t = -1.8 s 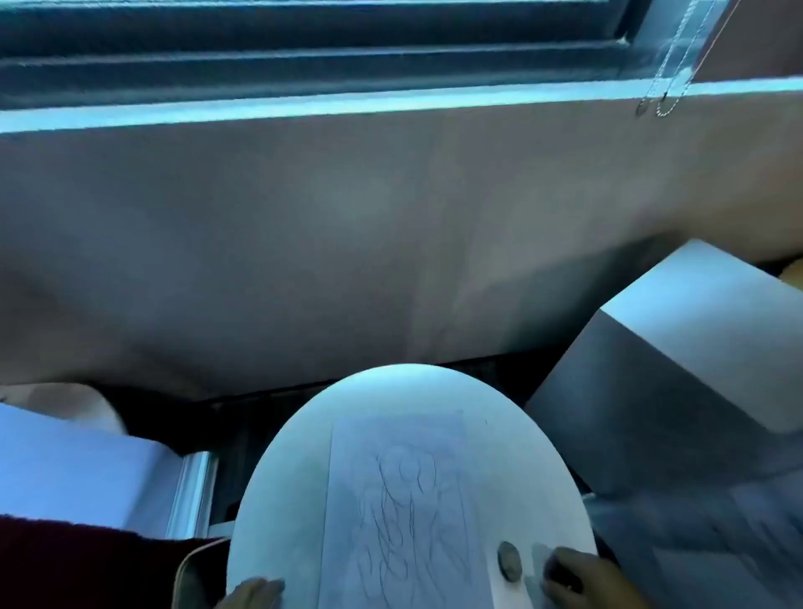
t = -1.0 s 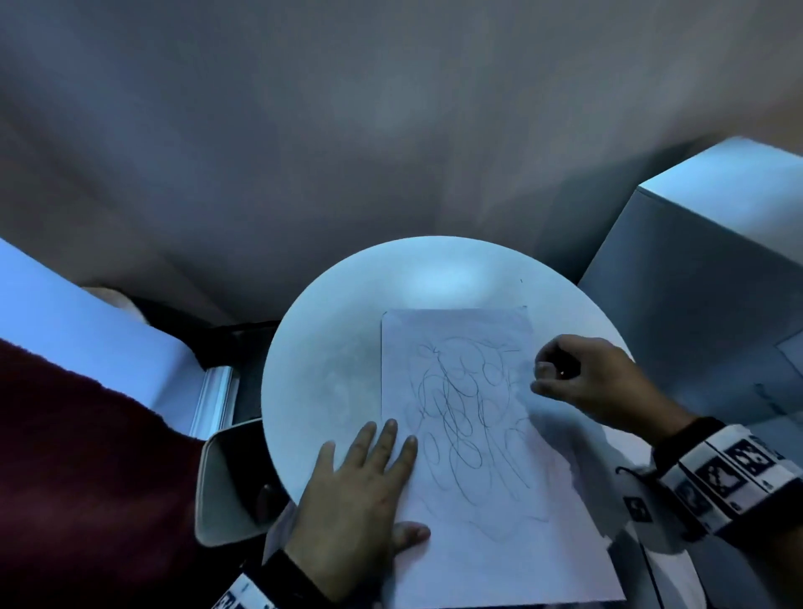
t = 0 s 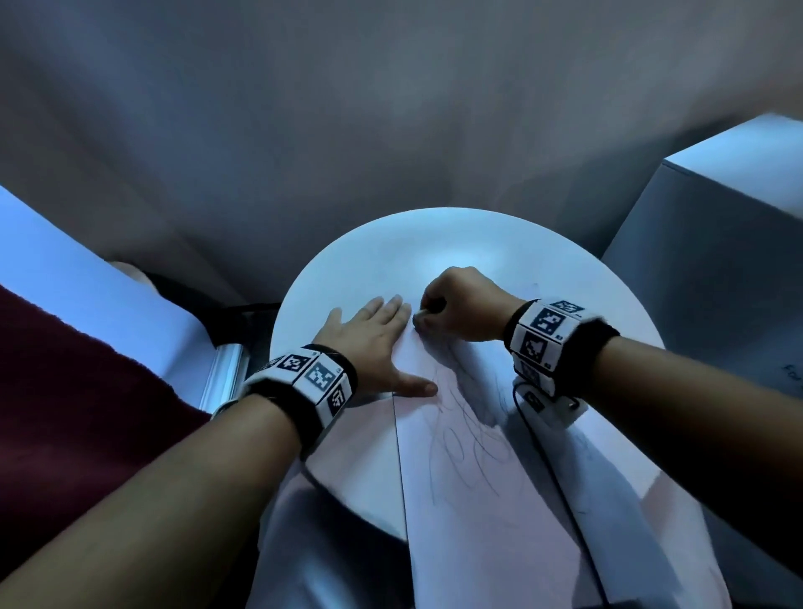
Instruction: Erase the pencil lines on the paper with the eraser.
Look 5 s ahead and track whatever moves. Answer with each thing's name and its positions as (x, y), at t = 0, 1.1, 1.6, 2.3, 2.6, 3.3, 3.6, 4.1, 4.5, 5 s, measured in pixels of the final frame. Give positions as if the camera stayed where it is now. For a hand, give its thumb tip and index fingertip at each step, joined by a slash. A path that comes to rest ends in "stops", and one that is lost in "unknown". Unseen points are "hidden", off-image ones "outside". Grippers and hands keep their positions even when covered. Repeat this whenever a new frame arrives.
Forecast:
small grey eraser: (423, 319) (423, 374) (428, 323) (440, 305) (428, 356) (420, 370) (440, 327) (431, 353) (430, 353) (451, 304)
white paper sheet with pencil scribbles: (492, 427) (491, 424) (491, 424) (485, 421) (491, 418) (492, 416) (492, 416) (492, 416) (492, 416) (468, 421)
left hand: (434, 384)/(406, 301) (431, 404)/(405, 301) (432, 403)/(406, 300) (437, 391)/(420, 296) (437, 398)/(421, 300) (436, 401)/(421, 299) (437, 402)/(421, 299) (435, 402)/(419, 298) (437, 401)/(420, 297) (442, 388)/(428, 295)
right hand: (420, 320)/(430, 321) (419, 368)/(429, 371) (423, 324)/(441, 328) (437, 306)/(445, 311) (426, 351)/(437, 359) (422, 362)/(436, 368) (439, 324)/(458, 329) (433, 345)/(457, 348) (434, 345)/(454, 354) (451, 302)/(457, 305)

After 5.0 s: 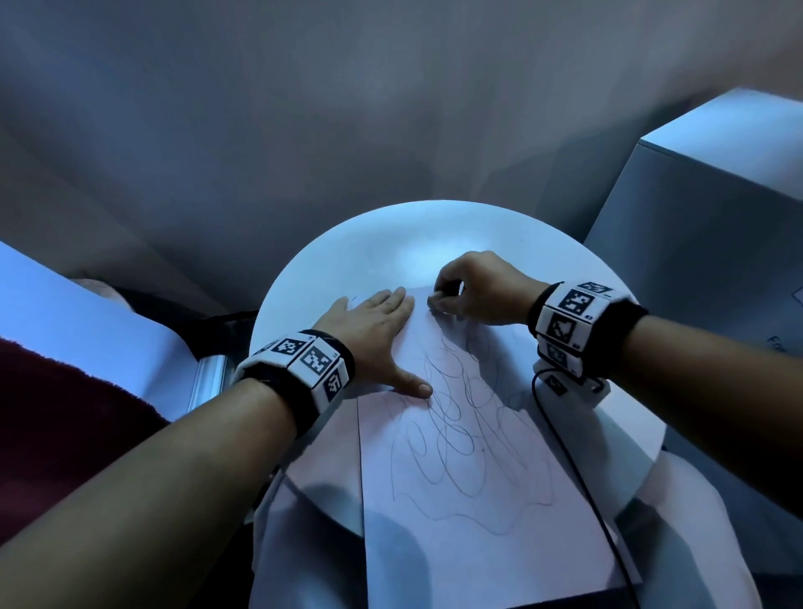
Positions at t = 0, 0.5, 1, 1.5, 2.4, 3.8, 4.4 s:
small grey eraser: (437, 300) (422, 307) (414, 356) (424, 310) (425, 324) (401, 332) (432, 297)
right hand: (436, 298)/(443, 301) (426, 307)/(436, 312) (418, 365)/(436, 367) (421, 319)/(439, 323) (423, 324)/(443, 329) (405, 338)/(400, 342) (433, 296)/(453, 302)

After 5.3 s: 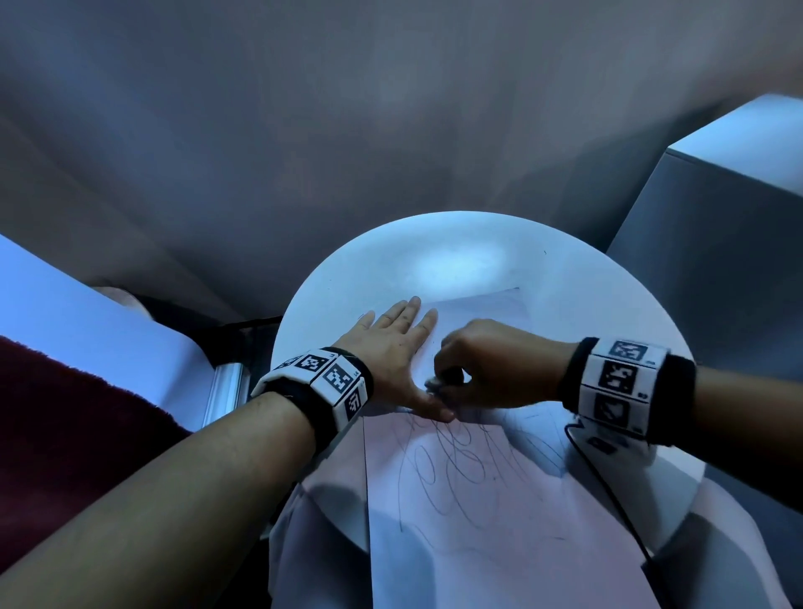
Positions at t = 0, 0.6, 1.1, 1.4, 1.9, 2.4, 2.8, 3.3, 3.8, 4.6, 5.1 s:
small grey eraser: (435, 384) (452, 324) (448, 317) (433, 369) (447, 312) (454, 325) (445, 334) (427, 388) (450, 336) (455, 343) (453, 327)
white paper sheet with pencil scribbles: (472, 443) (472, 443) (453, 441) stops
right hand: (438, 382)/(463, 387) (451, 327)/(477, 332) (449, 320)/(465, 324) (441, 375)/(458, 379) (447, 311)/(467, 315) (456, 322)/(472, 326) (448, 328)/(464, 333) (434, 394)/(452, 398) (442, 345)/(462, 349) (454, 351)/(472, 354) (452, 330)/(466, 333)

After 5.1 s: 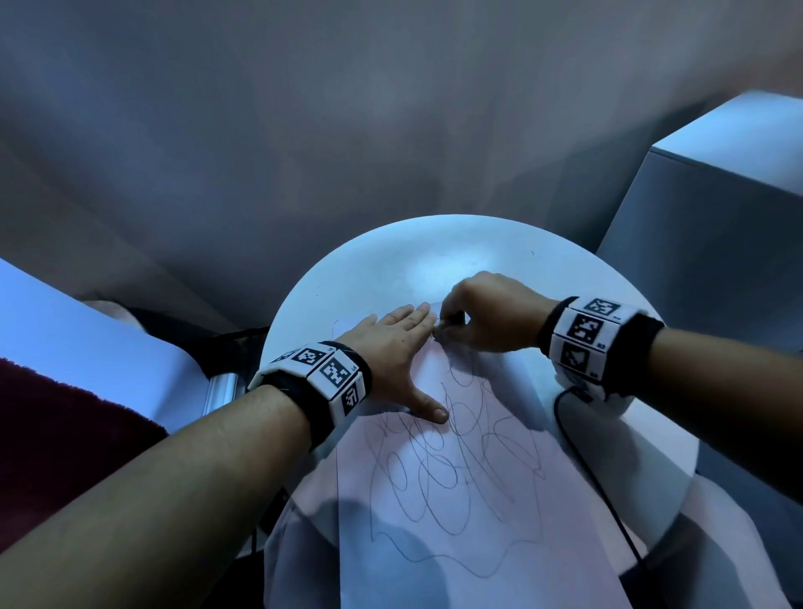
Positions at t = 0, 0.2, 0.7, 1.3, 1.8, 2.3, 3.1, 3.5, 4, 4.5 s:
small grey eraser: (440, 330) (438, 376) (450, 342) (438, 367) (454, 323) (449, 332) (449, 329) (452, 321) (446, 354) (445, 395)
white paper sheet with pencil scribbles: (445, 446) (445, 446) (445, 446) (445, 446) (426, 451) stops
right hand: (440, 333)/(454, 336) (441, 383)/(464, 384) (447, 348)/(464, 350) (440, 362)/(459, 365) (453, 325)/(464, 328) (445, 334)/(463, 337) (444, 333)/(463, 337) (446, 326)/(468, 330) (447, 352)/(468, 353) (448, 388)/(476, 391)

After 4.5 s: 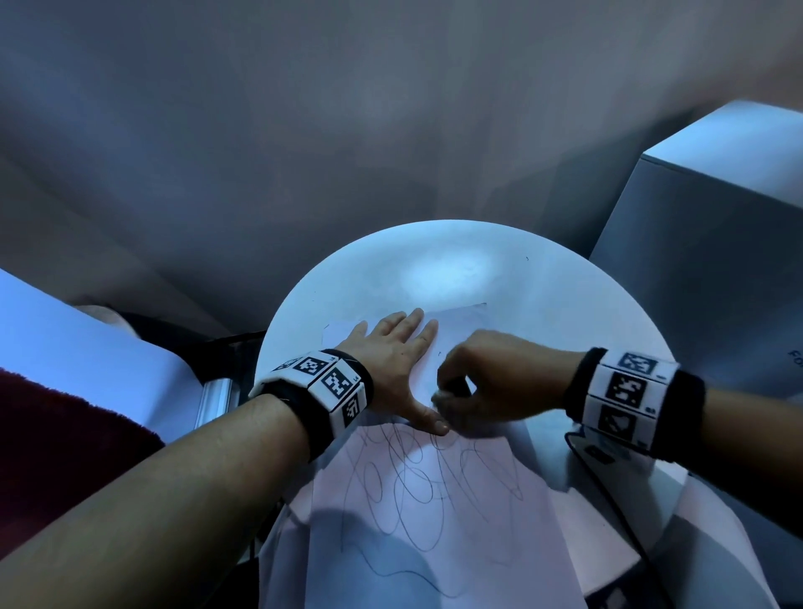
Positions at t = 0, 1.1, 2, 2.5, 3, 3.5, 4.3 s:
small grey eraser: (442, 399) (453, 379) (456, 374) (455, 411) (459, 387) (458, 349) (465, 355)
left hand: (443, 429)/(433, 319) (451, 428)/(442, 320) (453, 430)/(442, 320) (453, 430)/(442, 320) (454, 430)/(441, 320) (461, 430)/(445, 322) (466, 426)/(446, 320)
right hand: (445, 393)/(473, 396) (453, 383)/(461, 386) (454, 369)/(471, 373) (459, 413)/(483, 415) (454, 390)/(475, 388) (455, 354)/(461, 354) (464, 357)/(476, 357)

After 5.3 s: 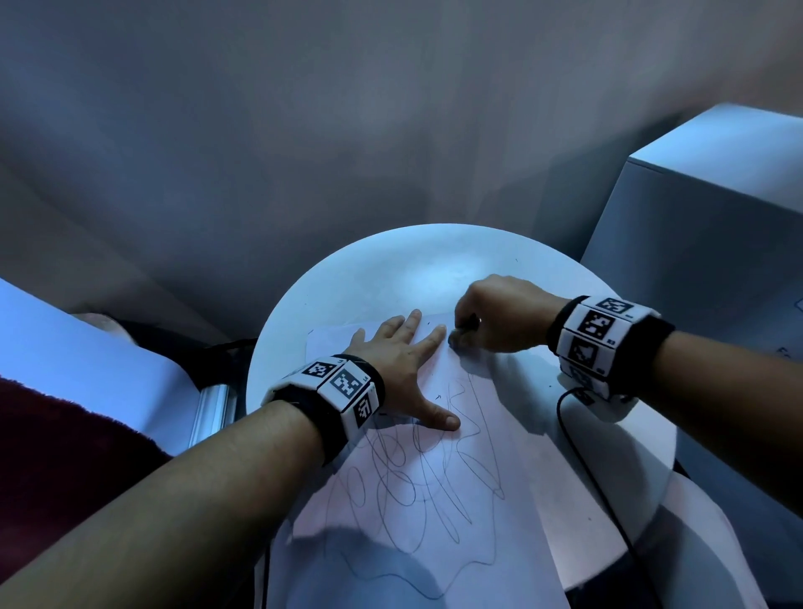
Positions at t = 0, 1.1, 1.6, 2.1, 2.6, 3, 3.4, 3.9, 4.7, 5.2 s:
small grey eraser: (457, 339) (460, 344) (450, 382) (454, 364) (450, 381) (456, 360) (462, 362) (471, 351) (469, 357) (468, 370)
left hand: (455, 424)/(442, 324) (456, 423)/(446, 330) (459, 435)/(447, 331) (461, 435)/(448, 332) (461, 435)/(447, 330) (461, 433)/(447, 331) (462, 433)/(449, 332) (471, 428)/(460, 336) (473, 429)/(467, 329) (474, 429)/(466, 329)
right hand: (454, 338)/(470, 337) (455, 353)/(471, 356) (449, 380)/(466, 383) (453, 364)/(467, 368) (449, 383)/(468, 385) (452, 362)/(470, 363) (458, 364)/(474, 366) (471, 352)/(472, 350) (469, 367)/(465, 366) (466, 370)/(470, 373)

